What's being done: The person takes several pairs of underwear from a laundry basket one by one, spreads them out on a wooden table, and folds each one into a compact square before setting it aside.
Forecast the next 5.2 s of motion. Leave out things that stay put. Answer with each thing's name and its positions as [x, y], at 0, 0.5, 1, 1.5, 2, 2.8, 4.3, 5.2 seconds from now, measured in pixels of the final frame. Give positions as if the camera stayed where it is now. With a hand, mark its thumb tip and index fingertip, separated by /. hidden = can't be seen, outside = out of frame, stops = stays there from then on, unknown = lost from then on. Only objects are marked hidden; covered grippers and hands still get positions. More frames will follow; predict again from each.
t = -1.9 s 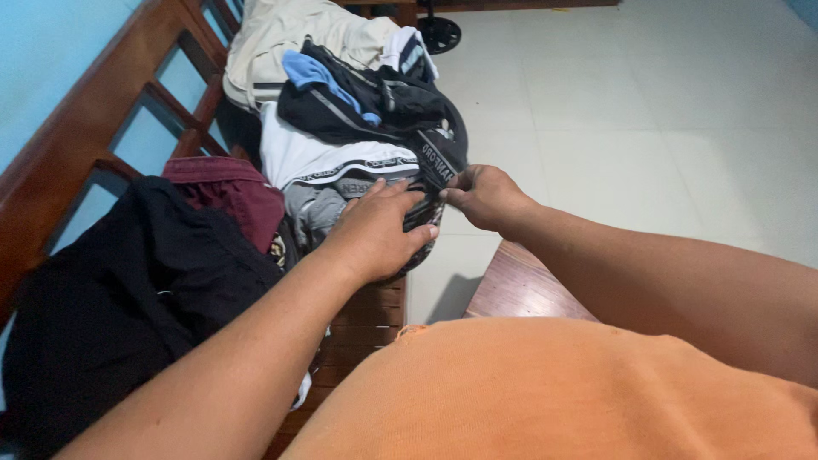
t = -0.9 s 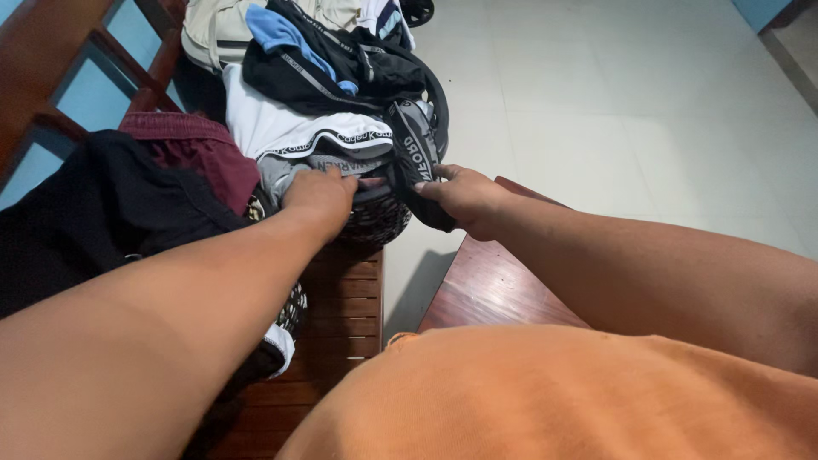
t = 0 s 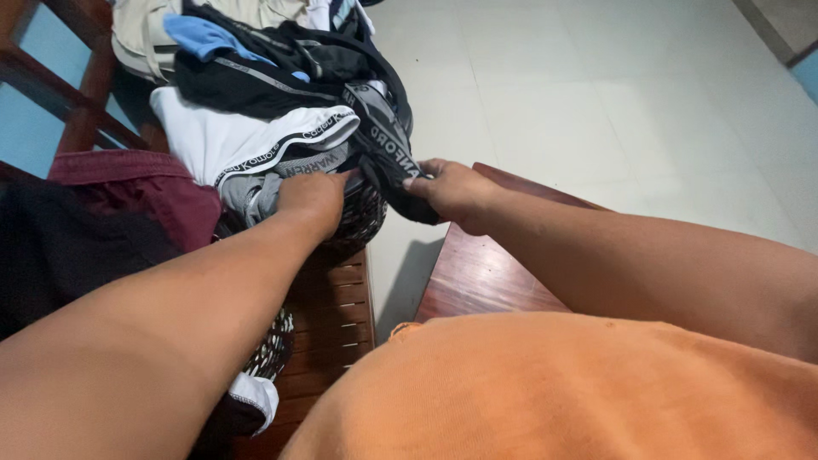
black Hanford briefs with grey waistband: [390, 156] [399, 212] [383, 205] [525, 214] [623, 235] [650, 262] [568, 257] [550, 277]
black perforated laundry basket: [307, 147] [327, 177] [303, 171] [356, 180] stops
left hand: [327, 203]/[350, 176] [328, 252]/[330, 250] [306, 265]/[301, 233] [488, 219]/[488, 197] [578, 185]/[565, 200] [570, 271]/[528, 255] [562, 213]/[598, 233] [510, 233]/[497, 242]
right hand: [406, 182]/[413, 172] [402, 241]/[411, 244] [389, 210]/[387, 219] [554, 193]/[552, 195] [661, 187]/[647, 190] [663, 213]/[651, 217] [584, 280]/[577, 295] [616, 352]/[607, 334]

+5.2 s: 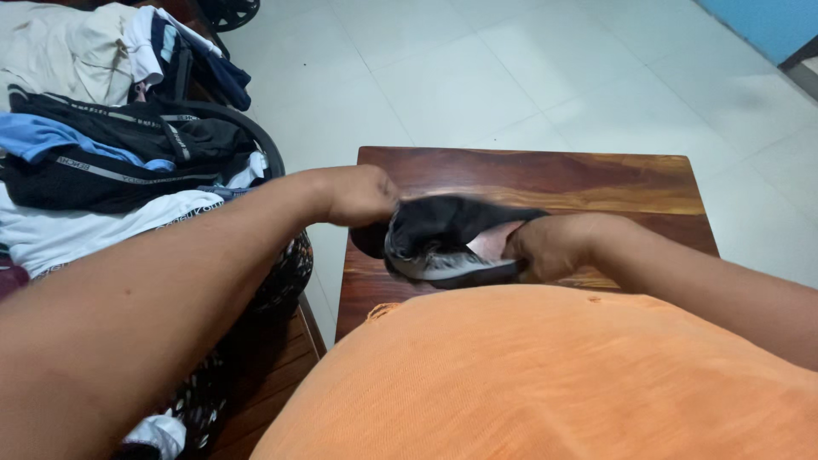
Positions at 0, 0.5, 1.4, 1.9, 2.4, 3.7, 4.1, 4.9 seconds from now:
black Hanford briefs with grey waistband: [441, 239] [449, 238] [482, 238] [480, 201] [478, 228] [443, 259] [441, 262] [453, 274]
left hand: [388, 212]/[381, 225] [358, 226]/[381, 226] [471, 216]/[472, 194] [416, 186]/[422, 192] [391, 206]/[384, 220] [371, 226]/[363, 221] [395, 313]/[391, 311] [415, 328]/[413, 332]
right hand: [520, 288]/[514, 272] [501, 224]/[501, 226] [472, 192]/[474, 202] [544, 157]/[542, 170] [543, 193]/[554, 203] [524, 223]/[531, 206] [465, 309]/[465, 293] [459, 314]/[467, 324]

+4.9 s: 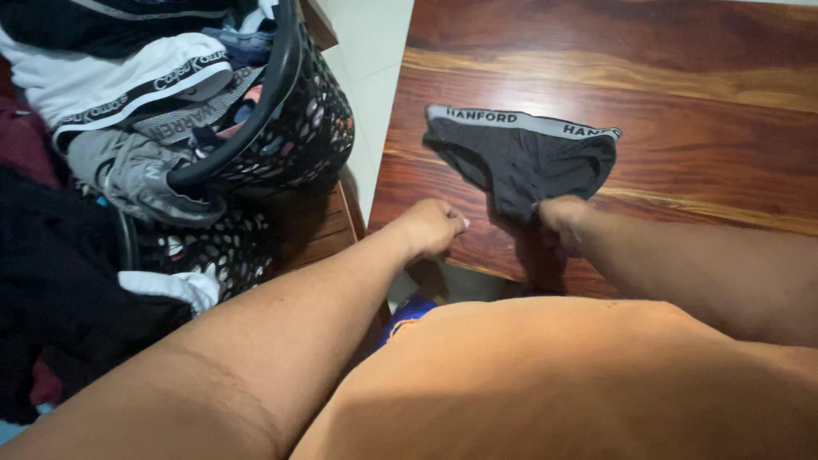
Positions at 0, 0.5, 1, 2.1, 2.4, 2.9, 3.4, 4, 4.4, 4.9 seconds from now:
black Hanford briefs with grey waistband: [524, 160] [512, 163] [512, 157] [559, 119] [539, 155] [528, 164] [517, 148] [526, 153] [525, 147] [532, 125]
left hand: [468, 224]/[464, 227] [467, 220]/[462, 222] [443, 126]/[431, 139] [466, 103]/[470, 106] [447, 113]/[446, 117] [468, 219]/[466, 213] [470, 208]/[466, 210] [462, 156]/[451, 160] [461, 145]/[455, 149] [530, 144]/[533, 141]
right hand: [521, 210]/[528, 221] [546, 195]/[550, 211] [570, 158]/[584, 159] [706, 70]/[693, 72] [658, 107]/[650, 110] [531, 251]/[528, 214] [535, 153]/[535, 146] [582, 165]/[618, 153] [588, 148]/[598, 143] [534, 158]/[537, 134]

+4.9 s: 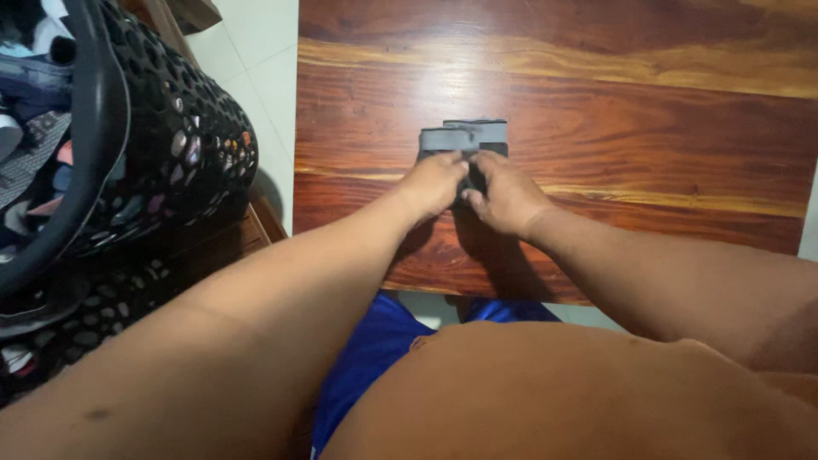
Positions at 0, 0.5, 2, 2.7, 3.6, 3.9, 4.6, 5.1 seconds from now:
black Hanford briefs with grey waistband: [463, 153] [465, 165] [383, 343] [330, 13] hidden hidden hidden hidden
white Caden Komore briefs: [8, 134] [8, 134] [8, 134] [8, 134] [8, 134] outside [208, 36] [367, 84]
left hand: [464, 166]/[469, 159] [453, 182]/[448, 147] [401, 324]/[409, 311] [244, 289]/[253, 263] outside outside outside [161, 208]/[175, 194]
right hand: [468, 192]/[470, 161] [466, 152]/[478, 157] [434, 214]/[424, 226] [426, 22]/[415, 29] outside outside unknown

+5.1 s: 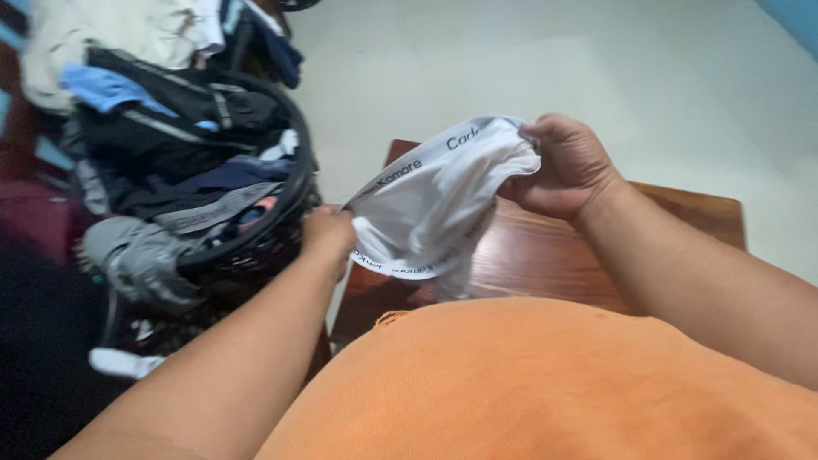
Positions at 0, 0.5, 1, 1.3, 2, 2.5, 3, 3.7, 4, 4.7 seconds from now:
white Caden Komore briefs: [435, 204] [503, 233] [497, 220] [512, 225] [495, 208] [527, 247] [522, 246] [527, 234] [505, 237] [538, 231]
left hand: [352, 211]/[355, 211] [461, 179]/[493, 190] [435, 177]/[471, 181] [406, 168]/[440, 178] [376, 243]/[375, 242] [437, 266]/[439, 266] [419, 210]/[430, 203] [429, 183]/[424, 188] [417, 219]/[409, 213] [485, 169]/[486, 174]
right hand: [520, 126]/[485, 127] [573, 231]/[574, 233] [582, 182]/[536, 178] [598, 191]/[539, 197] [619, 246]/[614, 240] [613, 263]/[605, 257] [624, 208]/[606, 224] [649, 195]/[631, 201] [627, 219]/[626, 225] [585, 198]/[579, 203]

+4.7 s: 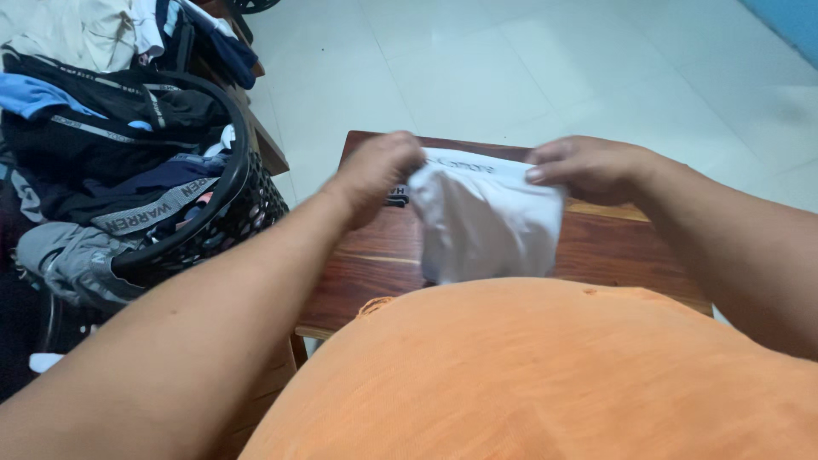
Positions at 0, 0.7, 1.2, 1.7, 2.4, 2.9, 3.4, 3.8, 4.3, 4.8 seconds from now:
white Caden Komore briefs: [486, 215] [461, 197] [484, 253] [466, 238] [441, 249] [453, 247] [462, 252] [477, 180] [462, 267] [471, 269]
left hand: [421, 157]/[424, 161] [367, 173]/[352, 176] [380, 251]/[363, 246] [412, 221]/[418, 229] [438, 215]/[440, 222] [446, 226]/[452, 233] [435, 228]/[437, 230] [441, 166]/[448, 165] [422, 296]/[427, 296] [440, 276]/[447, 277]
right hand: [525, 176]/[522, 182] [563, 183]/[567, 175] [587, 224]/[594, 227] [519, 213]/[523, 216] [457, 274]/[464, 236] [450, 275]/[460, 247] [494, 241]/[487, 232] [533, 184]/[528, 175] [506, 308]/[496, 292] [520, 288]/[513, 277]

